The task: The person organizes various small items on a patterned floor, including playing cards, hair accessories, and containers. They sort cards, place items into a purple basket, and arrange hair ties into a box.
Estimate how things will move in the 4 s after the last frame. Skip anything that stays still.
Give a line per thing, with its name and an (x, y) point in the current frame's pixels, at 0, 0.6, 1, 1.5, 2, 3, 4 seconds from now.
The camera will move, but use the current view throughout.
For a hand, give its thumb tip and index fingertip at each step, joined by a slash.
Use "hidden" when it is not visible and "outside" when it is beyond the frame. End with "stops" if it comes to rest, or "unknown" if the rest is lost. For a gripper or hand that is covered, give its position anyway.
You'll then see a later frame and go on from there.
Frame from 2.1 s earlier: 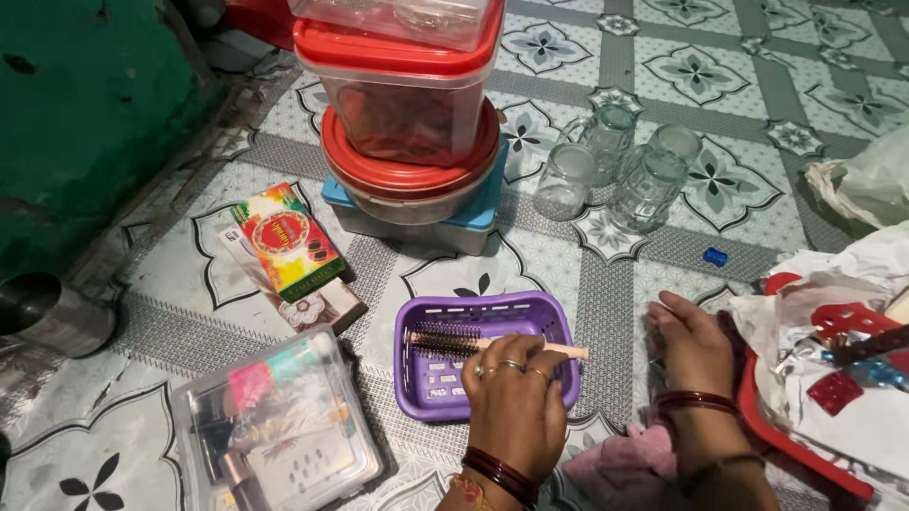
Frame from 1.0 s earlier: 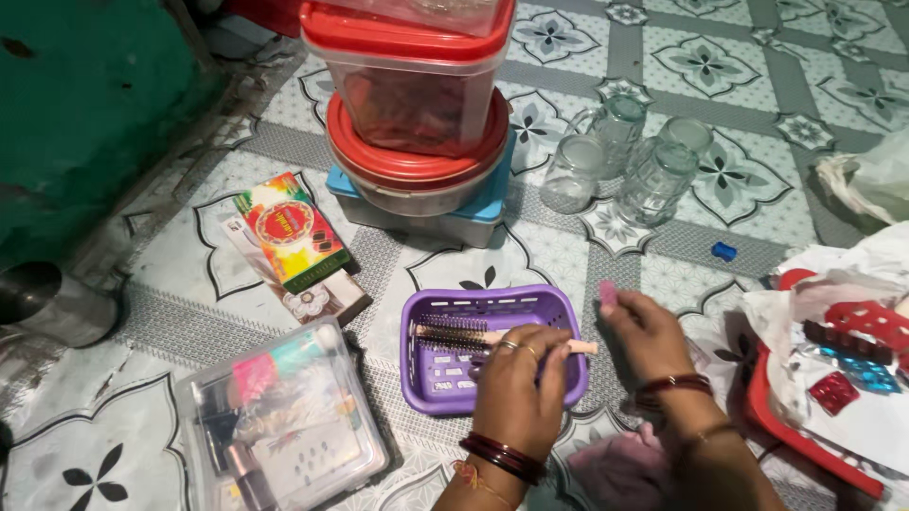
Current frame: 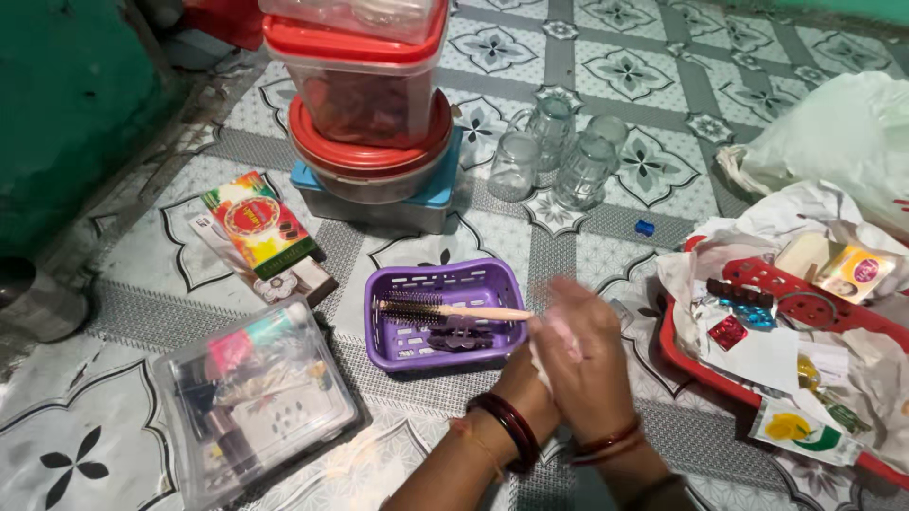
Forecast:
pink hair clip: (534, 324) (566, 339) (540, 300) (465, 314) (397, 326) stops
pink cloth: (557, 341) (579, 359) (538, 337) (517, 328) (537, 382) stops
dark pill blister pack: (603, 314) (603, 314) (603, 314) (603, 314) (585, 315) (547, 299) (498, 282)
left hand: (564, 360)/(572, 343) (563, 357)/(565, 345) (539, 311)/(550, 332) (514, 299)/(533, 297) (485, 336)/(486, 293) (469, 309)/(476, 289) (469, 306)/(463, 284)
right hand: (545, 333)/(556, 308) (586, 297)/(564, 295) (557, 320)/(551, 292) (533, 324)/(534, 290) (572, 321)/(586, 299) (569, 303)/(560, 285) (526, 287)/(517, 271)

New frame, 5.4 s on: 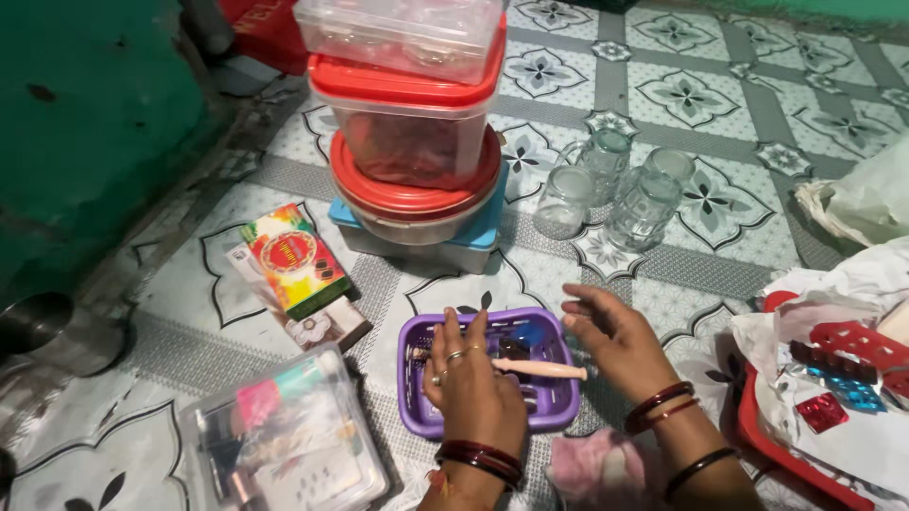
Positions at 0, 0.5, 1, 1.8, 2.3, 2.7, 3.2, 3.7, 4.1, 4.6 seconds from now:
purple plastic basket: (487, 372) (493, 359) (348, 384) (242, 443) (181, 427) stops
round hairbrush with peach handle: (500, 365) (536, 373) (355, 378) (259, 439) (203, 428) stops
dark purple claw clip: hidden hidden (371, 412) (260, 476) (196, 464) stops
pink hair clip: hidden hidden (306, 405) (224, 450) (172, 451) stops
pink cloth: (599, 468) (599, 468) (599, 468) (599, 468) (599, 468) (599, 468) (599, 468) (599, 468) (599, 468) outside
dark pill blister pack: (514, 349) (529, 347) (399, 362) (318, 412) (276, 409) stops
small blue hair clip: (524, 335) (439, 348) (367, 360) (292, 408) (255, 408) stops
colorful printed box lid: (295, 258) (295, 258) (295, 258) (295, 258) (295, 258) (278, 247) (256, 234) (320, 267) (485, 322) (715, 427)
long white cardboard box lid: (305, 314) (305, 314) (305, 314) (305, 314) (305, 314) (265, 308) (255, 294) (330, 322) (450, 356) (616, 433)
left hand: (499, 378)/(475, 311) (519, 382)/(485, 304) (525, 377)/(460, 277) (500, 371)/(437, 287) (470, 332)/(404, 272) (454, 307)/(390, 267) (317, 315)/(357, 276) (422, 323)/(392, 286) (573, 402)/(526, 335) (747, 469)/(677, 393)
right hand: (574, 322)/(568, 293) (568, 354)/(574, 350) (482, 371)/(473, 349) (485, 361)/(434, 315) (461, 322)/(389, 275) (463, 307)/(383, 279) (457, 302)/(376, 269) (456, 316)/(398, 289) (564, 418)/(574, 356) outside/(746, 447)

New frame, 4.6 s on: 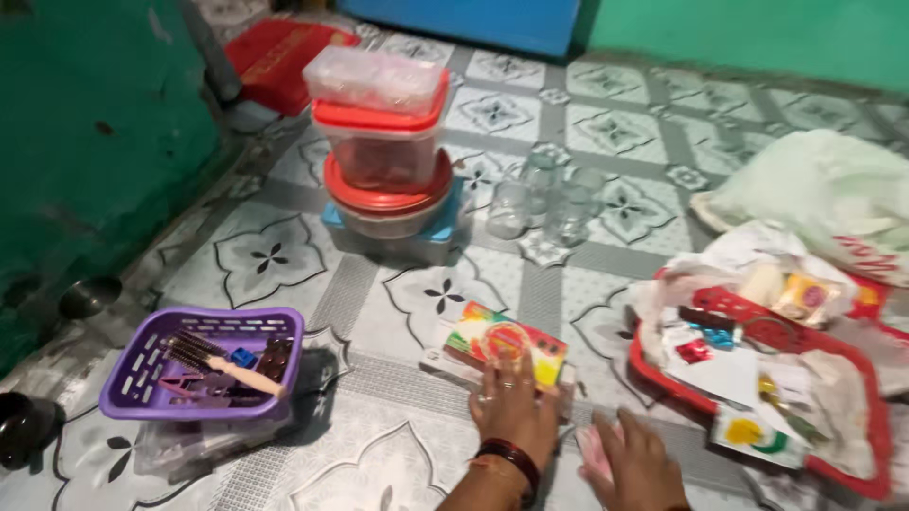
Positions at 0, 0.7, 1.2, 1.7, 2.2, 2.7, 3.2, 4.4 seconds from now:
pink cloth: (594, 454) (649, 405) (682, 403) (653, 442) (567, 368) (536, 368) (589, 402) (599, 391)
colorful printed box lid: (506, 345) (597, 420) (597, 420) (597, 420) (544, 372) (508, 362) (520, 370) (568, 397)
long white cardboard box lid: (476, 372) (526, 420) stops
left hand: (555, 393)/(524, 352) (644, 413)/(650, 421) (632, 427)/(623, 423) (608, 405)/(591, 379) (529, 413)/(501, 336) (501, 410)/(483, 348) (505, 422)/(500, 352) (577, 394)/(563, 376)
right hand: (595, 466)/(606, 414) (661, 411)/(647, 398) (659, 401)/(649, 376) (648, 418)/(631, 405) (562, 366)/(569, 339) (529, 400)/(525, 369) (610, 406)/(606, 384) (611, 397)/(603, 379)

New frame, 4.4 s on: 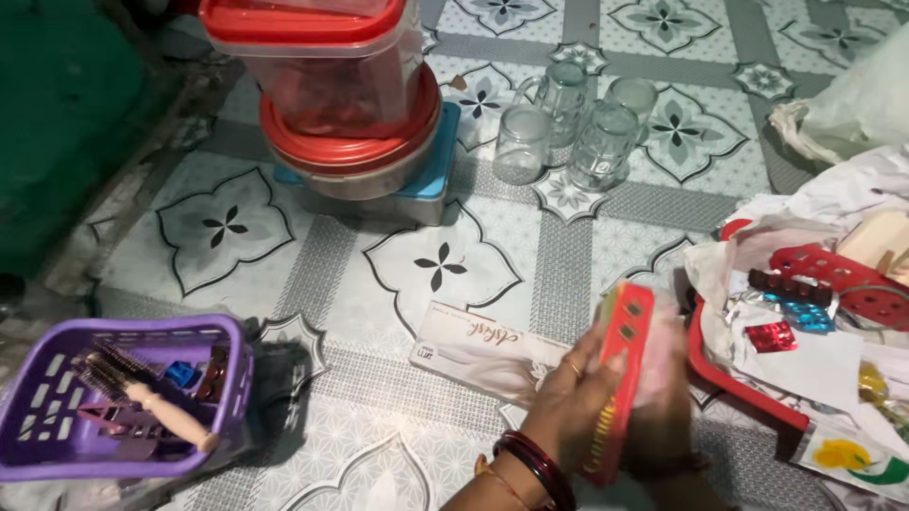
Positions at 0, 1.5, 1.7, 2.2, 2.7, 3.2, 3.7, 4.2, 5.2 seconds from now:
pink cloth: (656, 362) (568, 447) stops
colorful printed box lid: (614, 380) (502, 300) (494, 287) (411, 290) (373, 301) stops
box tray of gold bangles: hidden (527, 316) (493, 313) (493, 313) (479, 306) (477, 297) stops
long white cardboard box lid: (490, 355) (530, 414) (518, 415) (524, 417) (531, 419) (545, 396) (536, 365) (555, 333) (622, 266)
bunch of purple bangles: hidden hidden hidden hidden hidden hidden hidden (522, 396) (533, 368)
left hand: (616, 353)/(592, 321) (511, 354)/(489, 281) (509, 336)/(476, 269) (445, 316)/(402, 262) (459, 341)/(460, 276) (527, 444)/(528, 322) (516, 401)/(503, 306) (506, 373)/(529, 329) (517, 399)/(523, 399)
right hand: (658, 346)/(645, 321) (565, 441)/(552, 376) (533, 464)/(526, 374) (558, 446)/(527, 368) (563, 442)/(528, 365) (547, 427)/(547, 343) (573, 408)/(608, 292) (619, 338)/(635, 286) (601, 352)/(606, 324)

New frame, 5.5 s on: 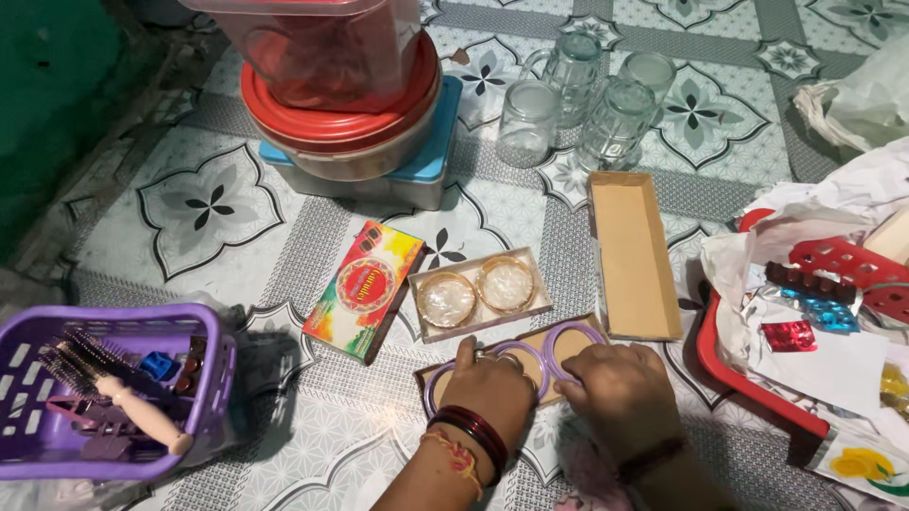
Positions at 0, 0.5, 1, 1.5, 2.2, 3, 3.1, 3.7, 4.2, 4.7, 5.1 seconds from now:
bunch of purple bangles: (537, 365) (537, 365) (539, 364) (549, 338) (536, 345) (461, 298) (460, 300) (462, 304) (539, 355) (572, 386) (563, 376)
small bunch of purple bangles: (443, 389) (443, 389) (443, 389) hidden hidden (437, 408) (436, 409) (424, 423) (639, 413) (629, 401) (609, 374)
left hand: (511, 399)/(513, 398) (515, 393)/(515, 390) (511, 405)/(510, 396) (529, 343)/(502, 285) (517, 331)/(531, 289) (433, 259)/(462, 250) (434, 259)/(460, 251) (436, 261)/(452, 246) (534, 328)/(525, 278) (522, 313)/(559, 306) (516, 315)/(550, 305)
right hand: (562, 387)/(571, 370) (560, 381)/(569, 371) (558, 383)/(567, 371) (578, 350)/(569, 356) (546, 374)/(542, 362) (471, 401)/(485, 359) (470, 391)/(482, 358) (476, 388)/(490, 368) (661, 359)/(635, 331) (681, 326)/(615, 322) (642, 350)/(612, 320)

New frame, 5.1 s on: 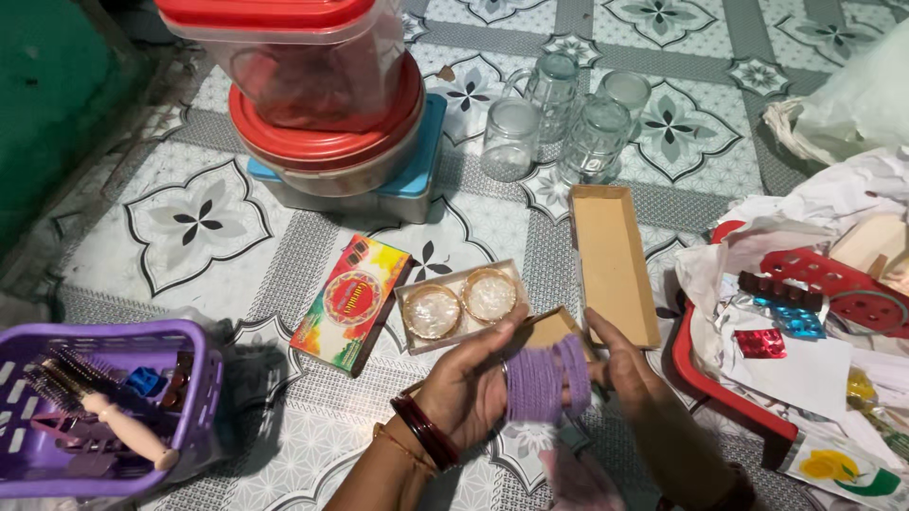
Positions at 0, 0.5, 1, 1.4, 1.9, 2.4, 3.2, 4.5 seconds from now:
pink cloth: (577, 480) (577, 480) (577, 480) (562, 472) (553, 367) (546, 404) (556, 410) (605, 391)
bunch of purple bangles: (545, 380) (548, 374) (516, 347) (485, 324) (500, 328) (515, 332) (506, 360) (594, 438)
small bunch of purple bangles: (574, 375) (577, 376) (540, 338) (505, 314) (521, 318) (539, 322) hidden hidden
left hand: (498, 321)/(532, 311) (495, 315)/(551, 305) (447, 296)/(524, 287) (425, 281)/(490, 280) (476, 307)/(566, 319) (456, 287)/(505, 265) (530, 360)/(520, 315) (590, 508)/outside
right hand: (622, 354)/(595, 326) (635, 358)/(596, 304) (594, 386)/(590, 368) (564, 450)/(567, 432) (538, 400)/(538, 345) (570, 388)/(562, 365) (576, 384)/(557, 351) (604, 376)/(580, 359)

